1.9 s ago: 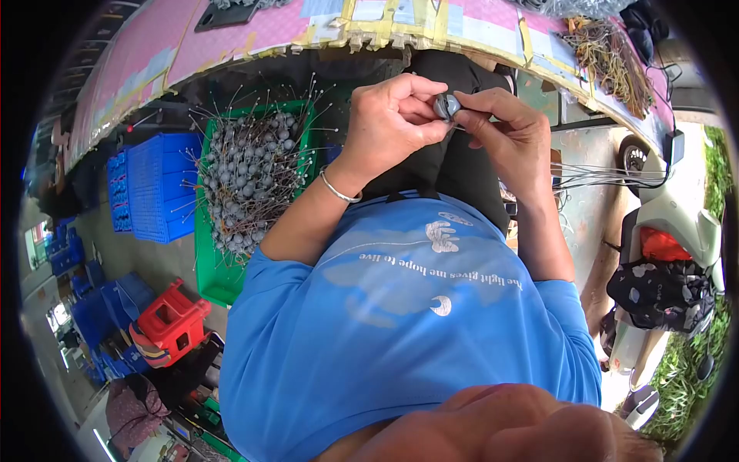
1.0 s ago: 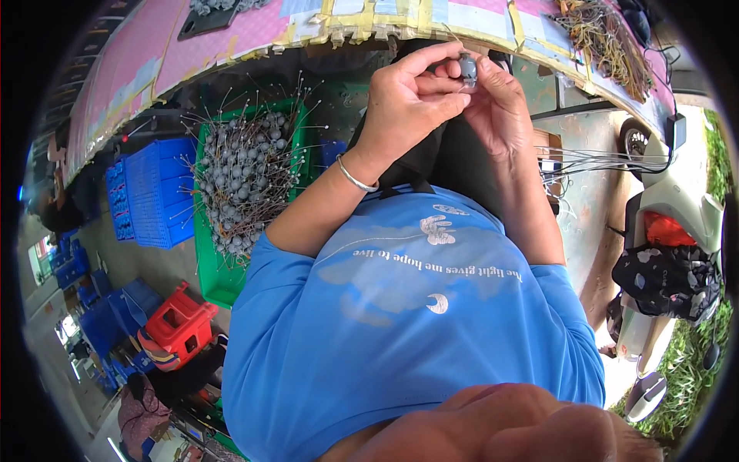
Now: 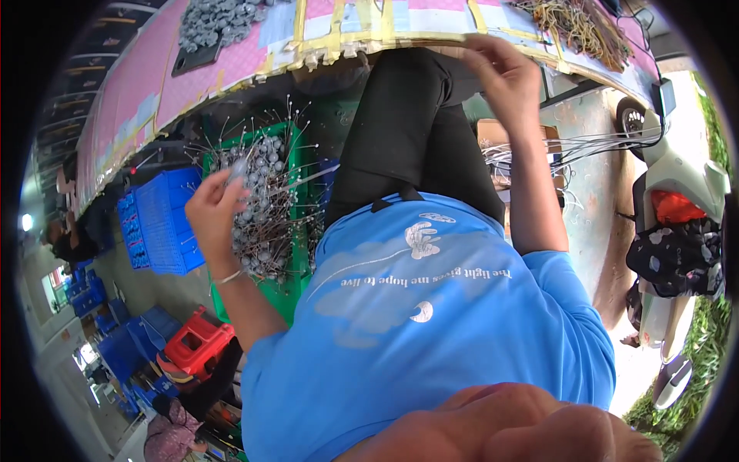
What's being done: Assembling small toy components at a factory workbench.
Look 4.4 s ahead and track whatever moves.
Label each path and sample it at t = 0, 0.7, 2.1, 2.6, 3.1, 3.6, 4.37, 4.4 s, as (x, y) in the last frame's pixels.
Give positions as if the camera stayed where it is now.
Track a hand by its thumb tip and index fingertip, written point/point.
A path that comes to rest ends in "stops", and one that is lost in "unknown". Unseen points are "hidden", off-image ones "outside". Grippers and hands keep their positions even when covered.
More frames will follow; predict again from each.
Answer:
gray plastic toy body: hidden hidden (419, 82) (403, 80) (438, 116) (437, 107) (413, 161) (420, 160)
thin yellow-brown cord: hidden (497, 40) (404, 66) (412, 93) (433, 122) (464, 68) (441, 167) (449, 166)
left hand: (239, 183)/(229, 170) outside (423, 88)/(427, 66) (395, 74)/(405, 62) (431, 107)/(442, 102) (431, 107)/(438, 92) (413, 177)/(419, 149) (419, 176)/(426, 149)
right hand: (469, 55)/(470, 43) (495, 47)/(497, 37) (432, 94)/(427, 86) (426, 108)/(419, 102) (438, 84)/(421, 75) (446, 83)/(431, 78) outside outside

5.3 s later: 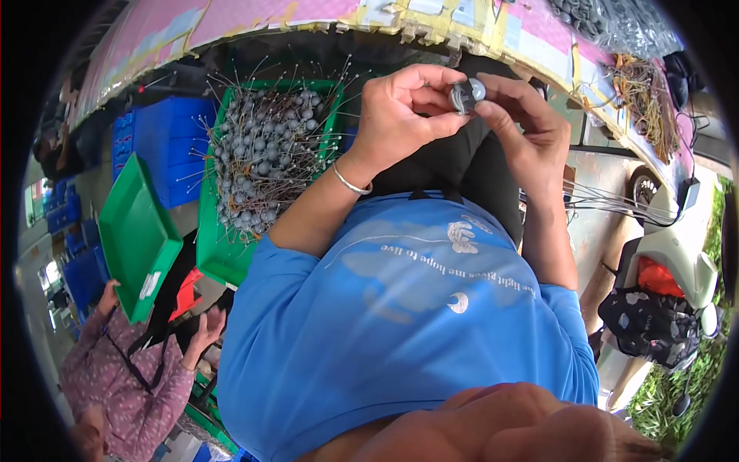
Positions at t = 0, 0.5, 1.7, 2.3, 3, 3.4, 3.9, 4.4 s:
gray plastic toy body: (462, 98) (471, 176) (493, 208) (524, 215) hidden hidden (255, 248) (255, 248)
green plastic tray: (136, 234) (136, 234) (136, 234) (136, 234) (136, 234) (196, 212) (249, 179) (248, 178)
thin yellow-brown cord: hidden hidden (519, 174) (501, 259) (207, 211) (177, 209) hidden hidden
left hand: (463, 117)/(460, 79) (474, 167)/(480, 152) (483, 194)/(479, 176) (507, 202)/(508, 191) (160, 206)/(163, 210) (130, 229)/(134, 229) (185, 246)/(159, 253) (232, 253)/(202, 278)
right hand: (484, 107)/(486, 81) (488, 162)/(491, 142) (533, 169)/(522, 156) (531, 187)/(523, 174) (469, 137)/(454, 128) (458, 124)/(443, 117) stops

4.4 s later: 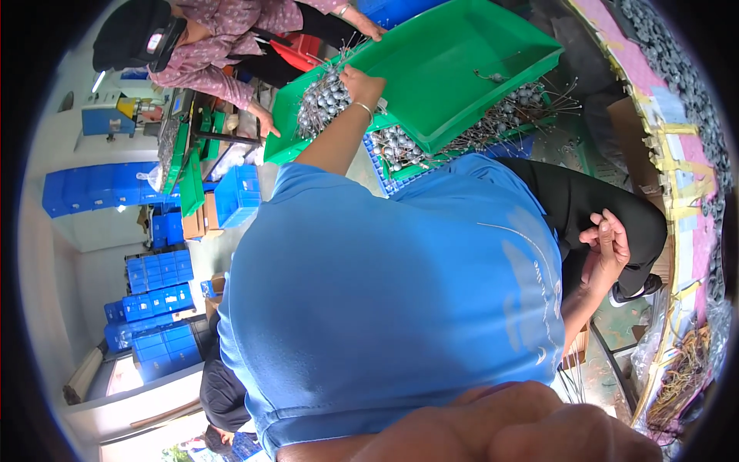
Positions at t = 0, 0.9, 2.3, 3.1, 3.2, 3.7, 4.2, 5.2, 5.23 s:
gray plastic toy body: hidden hidden hidden (657, 71) (658, 89) (665, 230) (661, 233) (647, 271) (646, 274)
green plastic tray: (456, 69) (461, 68) (465, 89) (491, 64) stops
thin yellow-brown cord: hidden hidden hidden (656, 324) (656, 322) (681, 236) (646, 253) (659, 268) (661, 271)
left hand: (385, 80)/(346, 62) (378, 65)/(366, 64) (448, 47)/(448, 34) (665, 86)/(666, 79) (662, 102)/(666, 94) (662, 231)/(669, 233) (665, 230)/(671, 235) (655, 263)/(656, 275) (654, 265)/(656, 276)
right hand: (607, 224)/(607, 211) (605, 237)/(604, 224) (594, 227)/(592, 214) (654, 322)/(658, 326) (655, 318)/(657, 322) (664, 244)/(669, 246) (646, 262)/(651, 264) (661, 279)/(668, 265) (661, 279)/(667, 266)

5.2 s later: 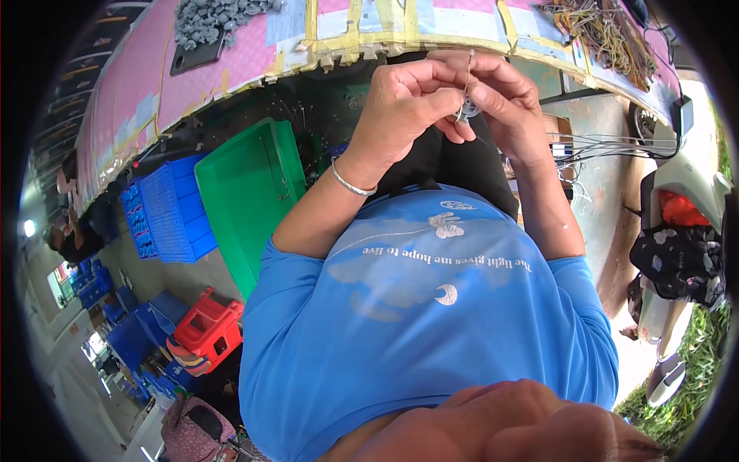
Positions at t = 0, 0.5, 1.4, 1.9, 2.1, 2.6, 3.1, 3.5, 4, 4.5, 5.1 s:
gray plastic toy body: (469, 105) (474, 90) (399, 71) (406, 71) (402, 71) (428, 90) (427, 92) (458, 94) (458, 81) (449, 140) (405, 133)
thin yellow-brown cord: (468, 79) (485, 131) (395, 62) (456, 100) (456, 95) (431, 74) (408, 56) (452, 41) (469, 52) (488, 117) (447, 102)
gray dome cap: hidden hidden hidden (454, 6) (438, 25) (445, 87) hidden hidden hidden hidden hidden
left hand: (459, 94)/(474, 86) (463, 101)/(468, 84) (421, 108)/(420, 73) (430, 99)/(421, 64) (429, 92)/(417, 56) (436, 105)/(433, 70) (430, 98)/(435, 73) (457, 107)/(465, 69) (469, 91)/(453, 47) (441, 131)/(433, 114) (401, 132)/(389, 113)
right hand: (478, 81)/(463, 65) (475, 70)/(470, 72) outside (455, 11)/(461, 7) (451, 31)/(452, 19) (454, 97)/(451, 83) (446, 94)/(441, 84) (481, 79)/(461, 65) (482, 65)/(462, 56) (467, 128)/(457, 109) (437, 107)/(417, 94)

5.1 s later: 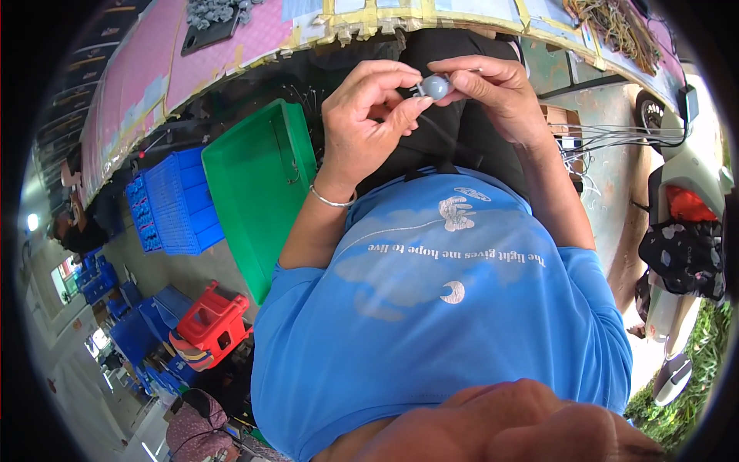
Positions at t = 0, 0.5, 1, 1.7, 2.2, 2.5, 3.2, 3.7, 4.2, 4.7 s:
gray plastic toy body: (434, 87) (241, 184) stops
gray plastic toy body: hidden hidden hidden (457, 56) (479, 81) (472, 64) (469, 75) (473, 81) (490, 108) (482, 89)
thin yellow-brown cord: hidden hidden (520, 35) (505, 20) (485, 54) (480, 74) (474, 93) (464, 79) (504, 87) (514, 133)
left hand: (422, 102)/(411, 82) (233, 151)/(218, 143) outside (460, 63)/(463, 44) (484, 87)/(486, 72) (470, 73)/(475, 48) (467, 76)/(471, 64) (461, 71)/(474, 66) (483, 96)/(496, 93) (484, 107)/(484, 70)
right hand: (458, 79)/(437, 68) (444, 86)/(431, 82) (527, 50)/(521, 41) (497, 26)/(495, 24) (506, 65)/(512, 56) (491, 76)/(501, 65) (484, 97)/(484, 90) (478, 104)/(478, 92) (513, 79)/(498, 79) (482, 63)/(475, 63)

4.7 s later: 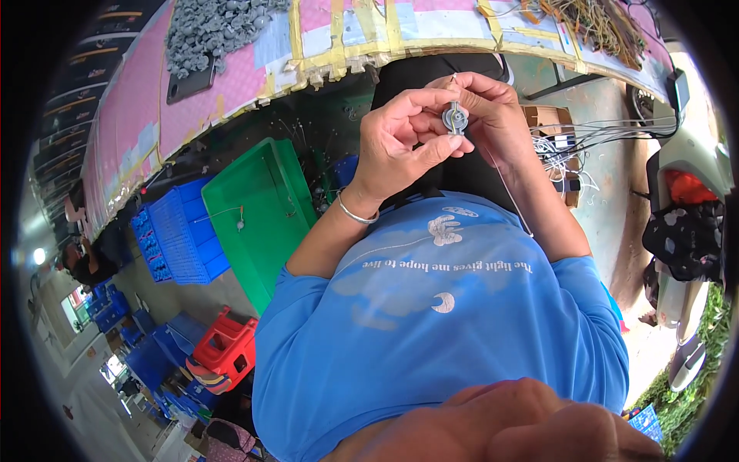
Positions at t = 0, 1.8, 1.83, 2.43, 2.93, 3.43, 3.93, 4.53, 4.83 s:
gray plastic toy body: (455, 119) (376, 120) (380, 122) (409, 121) (421, 126) (421, 156) (353, 171) (281, 208) (260, 220)
thin yellow-brown cord: (491, 162) (449, 131) (451, 132) (416, 63) (458, 65) (447, 188) (410, 117) hidden hidden
left hand: (457, 140)/(455, 100) (419, 122)/(407, 84) (421, 123)/(409, 85) (429, 120)/(427, 82) (453, 124)/(440, 71) (428, 137)/(425, 120) (377, 146)/(376, 132) (225, 114)/(216, 109) (228, 59)/(220, 61)
right hand: (454, 89)/(447, 91) (433, 109)/(425, 90) (435, 111)/(426, 93) (451, 100)/(438, 87) (461, 96)/(442, 83) (460, 128)/(450, 106) (420, 119)/(404, 112) (406, 132)/(394, 126) (465, 73)/(458, 60)

